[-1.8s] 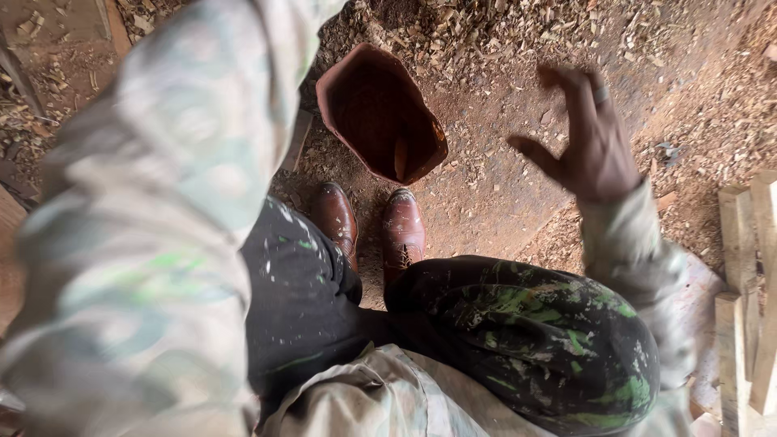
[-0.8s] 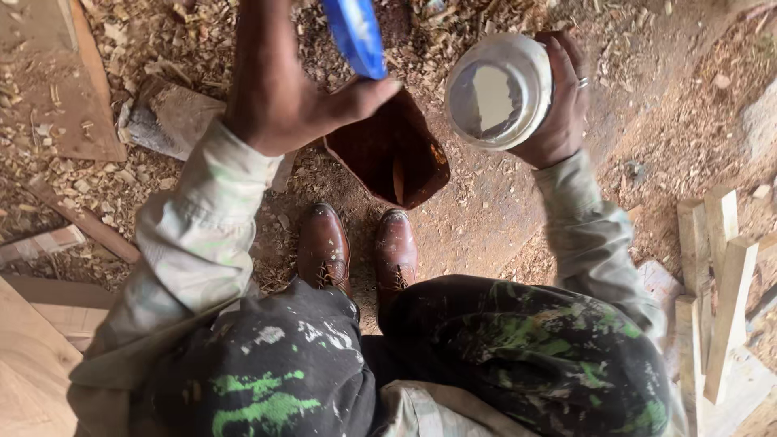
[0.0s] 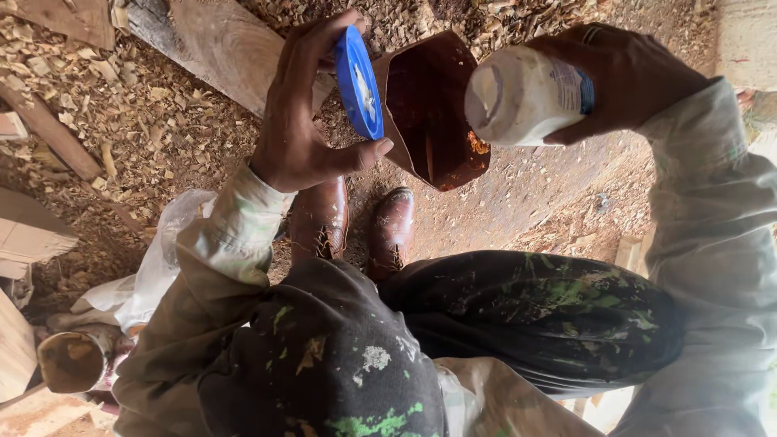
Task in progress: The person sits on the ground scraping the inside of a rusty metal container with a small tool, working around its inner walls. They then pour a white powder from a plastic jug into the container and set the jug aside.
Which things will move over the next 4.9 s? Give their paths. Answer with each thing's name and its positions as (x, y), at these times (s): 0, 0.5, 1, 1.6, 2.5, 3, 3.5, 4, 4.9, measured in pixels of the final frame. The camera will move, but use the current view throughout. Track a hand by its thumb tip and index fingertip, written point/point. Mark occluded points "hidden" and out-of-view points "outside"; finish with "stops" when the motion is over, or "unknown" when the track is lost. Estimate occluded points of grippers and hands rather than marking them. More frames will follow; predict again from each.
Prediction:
white plastic jug: (529, 96) (533, 125) (543, 141) (544, 140) (542, 144) (540, 148) (547, 145) (566, 125) (548, 136)
blue plastic lid: (359, 83) (371, 109) (366, 115) (363, 119) (367, 128) stops
left hand: (387, 139)/(340, 20) (390, 167)/(354, 51) (387, 174)/(351, 60) (385, 176)/(350, 67) (387, 183)/(356, 80) (388, 186)/(356, 87) (387, 185)/(358, 86) (391, 186)/(360, 85) (393, 190)/(362, 85)
right hand: (551, 149)/(526, 47) (564, 166)/(532, 84) (575, 148)/(539, 113) (581, 144)/(540, 130) (570, 153)/(533, 114) (568, 154)/(531, 112) (573, 150)/(540, 113) (598, 140)/(565, 101) (570, 160)/(545, 92)

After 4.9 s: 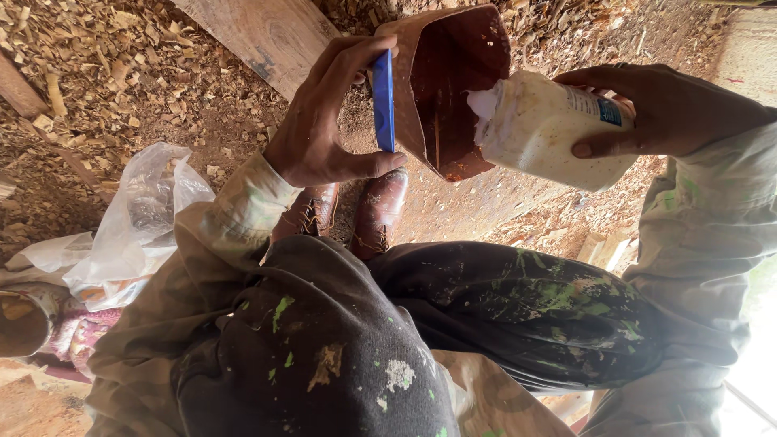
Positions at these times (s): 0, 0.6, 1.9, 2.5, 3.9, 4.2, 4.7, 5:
white plastic jug: (556, 130) (557, 130) (556, 127) (556, 128) (555, 127) (555, 127) (541, 143) (532, 148)
blue plastic lid: (384, 100) (383, 101) (381, 101) (383, 104) (381, 105) (381, 104) (377, 108) (432, 106)
left hand: (399, 168)/(381, 47) (396, 169)/(380, 49) (397, 167)/(378, 49) (398, 170)/(380, 51) (397, 170)/(379, 53) (398, 169)/(378, 54) (394, 168)/(376, 51) (431, 171)/(446, 50)
right hand: (574, 158)/(560, 83) (576, 157)/(563, 84) (574, 157)/(563, 83) (573, 157)/(561, 84) (571, 155)/(558, 83) (573, 155)/(558, 85) (580, 184)/(544, 108) (575, 195)/(544, 114)

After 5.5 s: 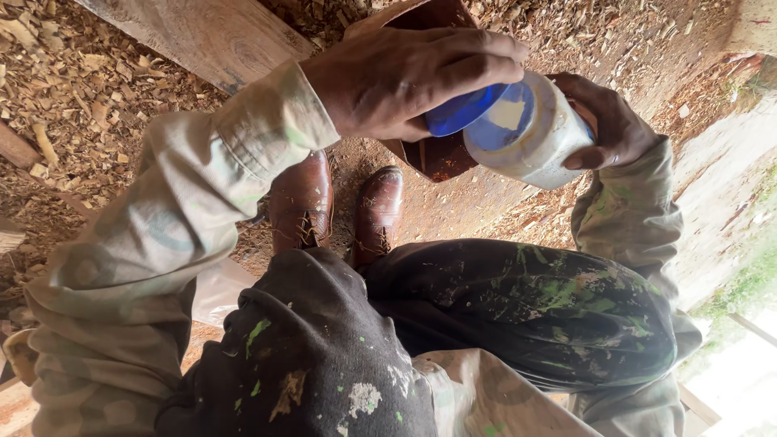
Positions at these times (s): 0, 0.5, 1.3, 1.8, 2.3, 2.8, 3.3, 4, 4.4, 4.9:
white plastic jug: (531, 130) (534, 128) (536, 121) (532, 121) (530, 120) (537, 130) (590, 135) (541, 147) (514, 159) (511, 164)
blue plastic lid: (465, 106) (471, 111) (432, 138) (433, 98) (415, 101) (418, 98) (390, 58) (453, 193) (352, 116) (369, 108)
left hand: (446, 132)/(515, 76) (462, 115)/(517, 88) (415, 148)/(486, 121) (402, 157)/(474, 56) (403, 154)/(452, 56) (397, 156)/(437, 47) (356, 132)/(421, 10) (389, 253)/(532, 167) (292, 160)/(405, 91) (307, 152)/(427, 90)
right hand: (576, 168)/(536, 88) (580, 164)/(536, 86) (575, 148)/(538, 81) (572, 144)/(548, 76) (563, 149)/(542, 78) (543, 148)/(540, 75) (534, 155)/(558, 111) (464, 125)/(520, 120) (424, 139)/(492, 141) (420, 151)/(480, 161)

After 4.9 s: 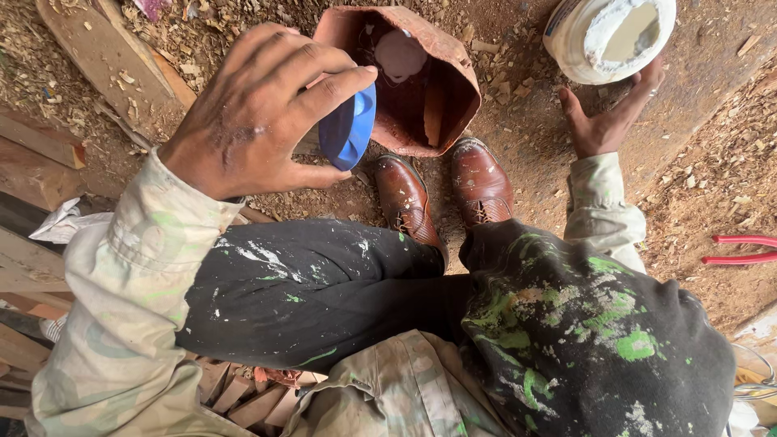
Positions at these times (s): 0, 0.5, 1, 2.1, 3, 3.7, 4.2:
blue plastic lid: (348, 120) (345, 119) (340, 111) (338, 108) (378, 135) (350, 178) (338, 51)
left hand: (338, 174)/(371, 77) (332, 173)/(367, 70) (332, 165)/(359, 60) (333, 172)/(350, 49) (366, 177)/(401, 94) (323, 214)/(375, 154) (322, 127)/outside
right hand: (554, 76)/(673, 27) (564, 70)/(647, 32) (527, 127)/(542, 118) (448, 147)/(444, 132) (471, 139)/(476, 126) (489, 132)/(496, 124) (540, 100)/(547, 100)

